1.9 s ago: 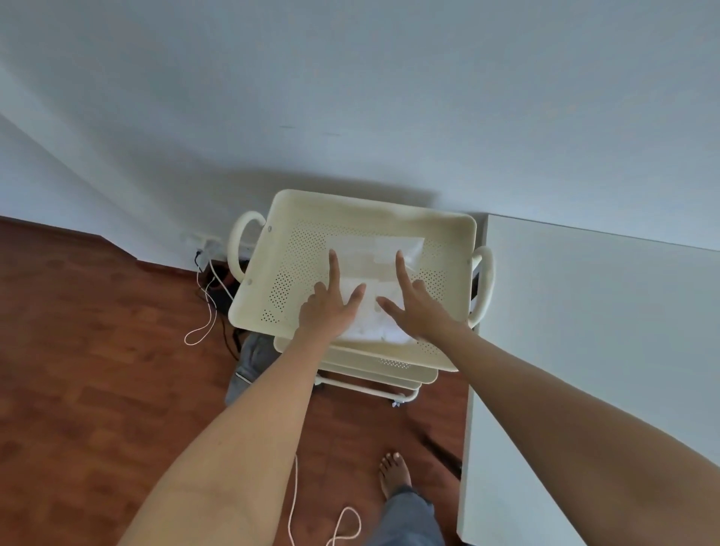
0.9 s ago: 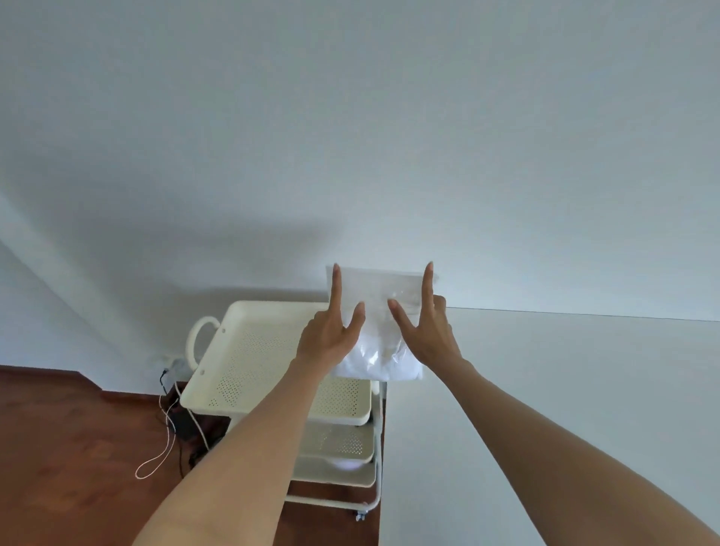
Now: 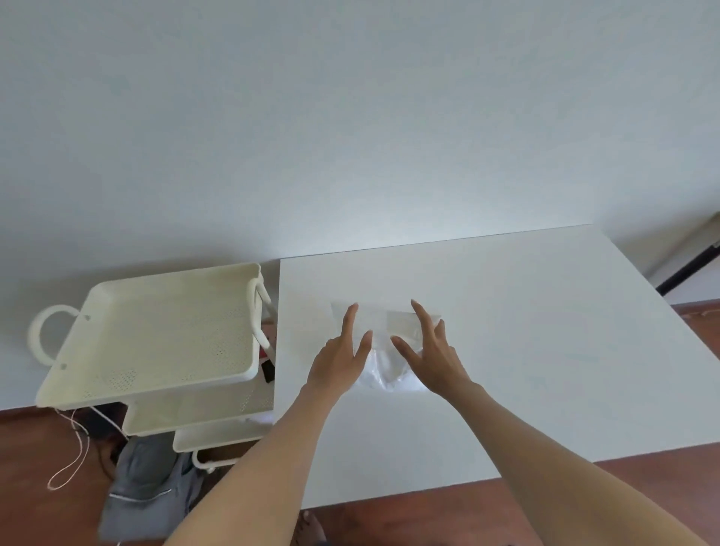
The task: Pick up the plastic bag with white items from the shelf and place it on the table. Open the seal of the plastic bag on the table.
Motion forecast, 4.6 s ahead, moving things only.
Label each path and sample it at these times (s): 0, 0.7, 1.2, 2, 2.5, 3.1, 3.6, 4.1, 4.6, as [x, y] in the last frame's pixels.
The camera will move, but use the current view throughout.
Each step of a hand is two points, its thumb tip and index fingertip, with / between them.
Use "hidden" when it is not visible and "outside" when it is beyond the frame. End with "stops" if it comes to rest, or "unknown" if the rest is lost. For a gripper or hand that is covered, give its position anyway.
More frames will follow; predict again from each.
clear zip bag with white items: [384, 349] [387, 352] [391, 355] [385, 385] [407, 411] [407, 428] [397, 425] [389, 417] [381, 400]
left hand: [371, 332]/[358, 304] [367, 312]/[358, 296] [396, 304]/[405, 289] [394, 341]/[391, 327] [414, 364]/[405, 353] [421, 390]/[410, 364] [411, 391]/[406, 365] [400, 386]/[401, 371] [387, 363]/[382, 361]
right hand: [394, 338]/[413, 300] [413, 332]/[416, 324] [426, 330]/[421, 320] [418, 351]/[409, 335] [424, 362]/[426, 362] [423, 381]/[423, 368] [418, 387]/[407, 379] [412, 382]/[409, 381] [405, 365]/[401, 372]

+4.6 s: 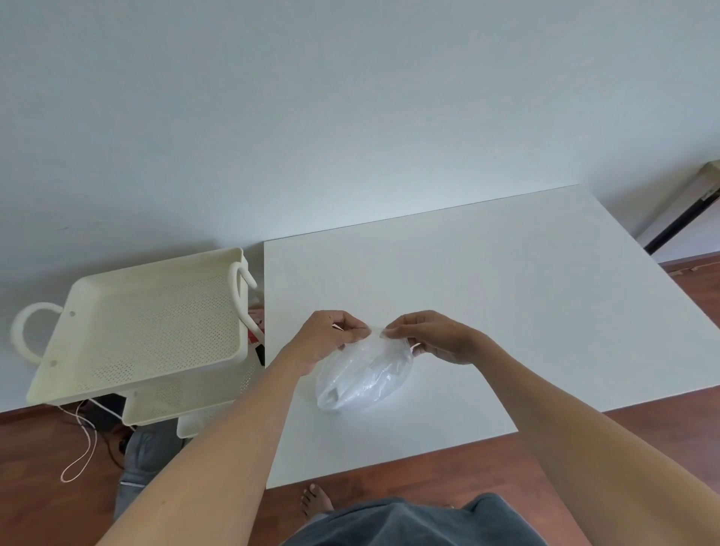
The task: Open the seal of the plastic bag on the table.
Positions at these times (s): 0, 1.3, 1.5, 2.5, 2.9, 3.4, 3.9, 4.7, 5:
clear zip bag with white items: [364, 370] [375, 365] [367, 366] [385, 357] [385, 347] [377, 339] [376, 337] [366, 339] [364, 336]
left hand: [368, 334]/[364, 332] [362, 311]/[358, 309] [352, 303]/[346, 312] [357, 296]/[354, 300] [360, 296]/[352, 295] [344, 300]/[341, 296] [346, 310]/[344, 307] [348, 298]/[345, 300] [342, 296]/[340, 300]
right hand: [387, 335]/[384, 342] [367, 305]/[371, 305] [368, 310]/[374, 316] [365, 298]/[374, 300] [373, 301]/[381, 302] [371, 301]/[376, 301] [370, 305]/[374, 305] [359, 301]/[365, 300] [366, 307]/[374, 310]

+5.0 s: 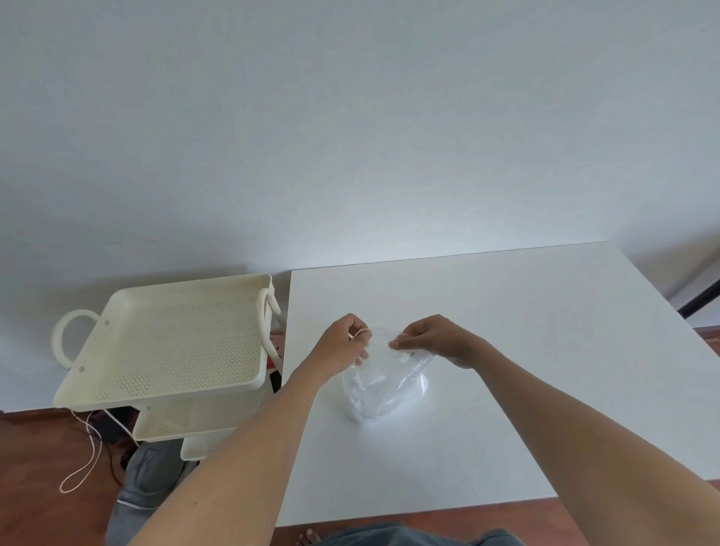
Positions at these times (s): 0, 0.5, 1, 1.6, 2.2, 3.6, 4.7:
clear zip bag with white items: [386, 376] [379, 377] [378, 371] [380, 372] [382, 375] [379, 359] [386, 358]
left hand: [367, 332]/[364, 336] [370, 328]/[368, 332] [371, 322]/[367, 327] [362, 315]/[361, 320] [360, 319]/[368, 304] [343, 310]/[351, 297] [346, 319]/[358, 309]
right hand: [390, 346]/[398, 350] [393, 341]/[390, 345] [391, 331]/[390, 337] [387, 326]/[395, 326] [382, 331]/[394, 324] [392, 318]/[396, 301] [429, 364]/[428, 336]

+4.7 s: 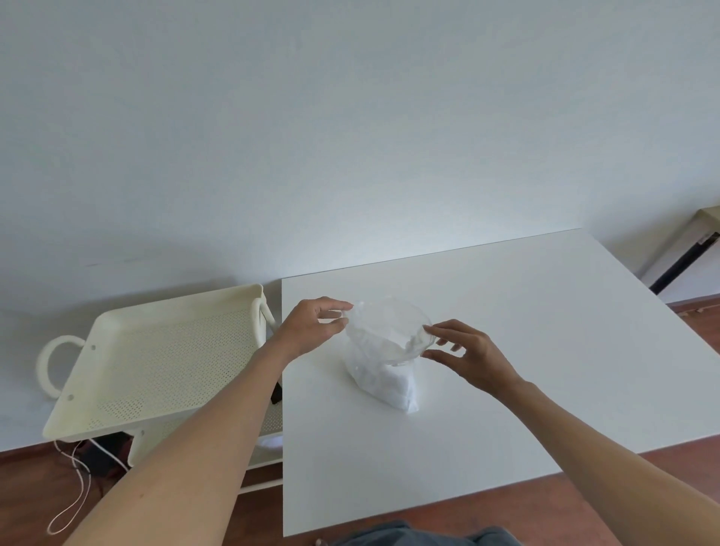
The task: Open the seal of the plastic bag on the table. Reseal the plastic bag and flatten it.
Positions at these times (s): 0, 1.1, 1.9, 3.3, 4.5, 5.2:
clear zip bag with white items: [386, 355] [378, 352] [378, 332] [377, 356] [379, 363] [376, 362]
left hand: [344, 320]/[355, 309] [338, 320]/[335, 315] [321, 287]/[319, 290] [317, 322]/[314, 330] [317, 314]/[314, 318] [319, 308]/[313, 313]
right hand: [428, 357]/[424, 330] [415, 344]/[417, 329] [435, 293]/[433, 293] [430, 299]/[426, 311] [429, 298]/[429, 307] [424, 297]/[425, 307]

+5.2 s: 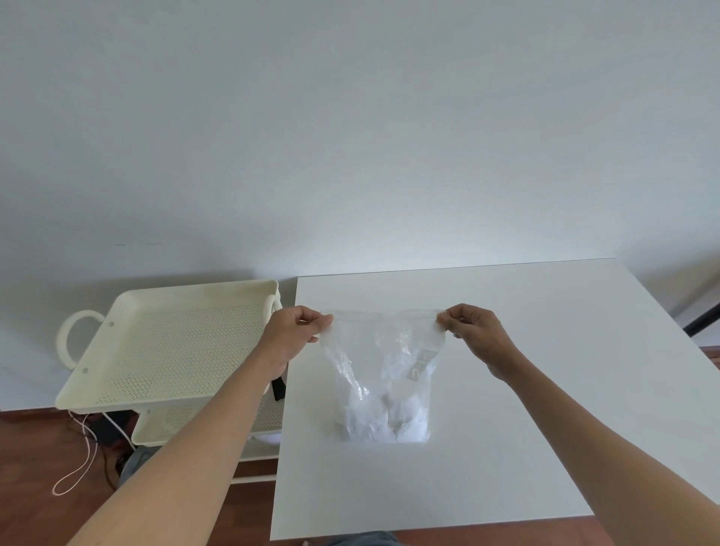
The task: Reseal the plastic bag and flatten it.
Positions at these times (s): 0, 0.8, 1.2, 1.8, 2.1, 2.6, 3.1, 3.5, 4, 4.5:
right hand: [440, 315]/[440, 326] [434, 316]/[429, 319] [432, 316]/[429, 321] [421, 318]/[420, 325] [418, 323]/[416, 327] [416, 325]/[414, 327] [418, 324]/[417, 327] [417, 327]/[420, 329] [407, 325]/[411, 330] [396, 327]/[402, 331]

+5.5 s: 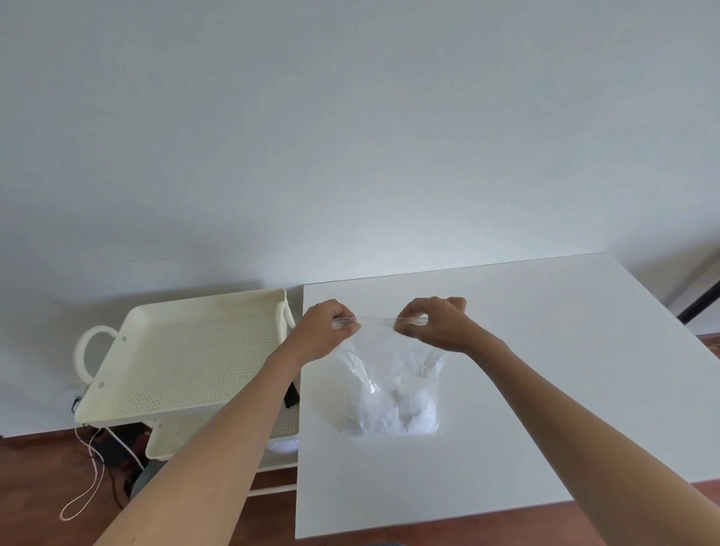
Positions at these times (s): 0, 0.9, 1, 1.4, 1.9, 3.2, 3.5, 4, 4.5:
clear zip bag with white items: [391, 377] [389, 377] [387, 376] [386, 374] [384, 375] [385, 372] [388, 372] [390, 369] [393, 360]
left hand: [359, 322]/[353, 321] [367, 319]/[360, 322] [364, 317]/[358, 319] [356, 317]/[352, 318] [351, 318]/[348, 318] [345, 322]/[342, 325] [345, 321]/[344, 323] [337, 320]/[336, 326] [356, 307]/[336, 284]
right hand: [397, 319]/[400, 325] [389, 319]/[390, 323] [380, 320]/[384, 324] [382, 317]/[383, 322] [376, 314]/[379, 320] [380, 318]/[386, 318] [393, 313]/[394, 320] [410, 315]/[415, 316] [428, 301]/[429, 292]

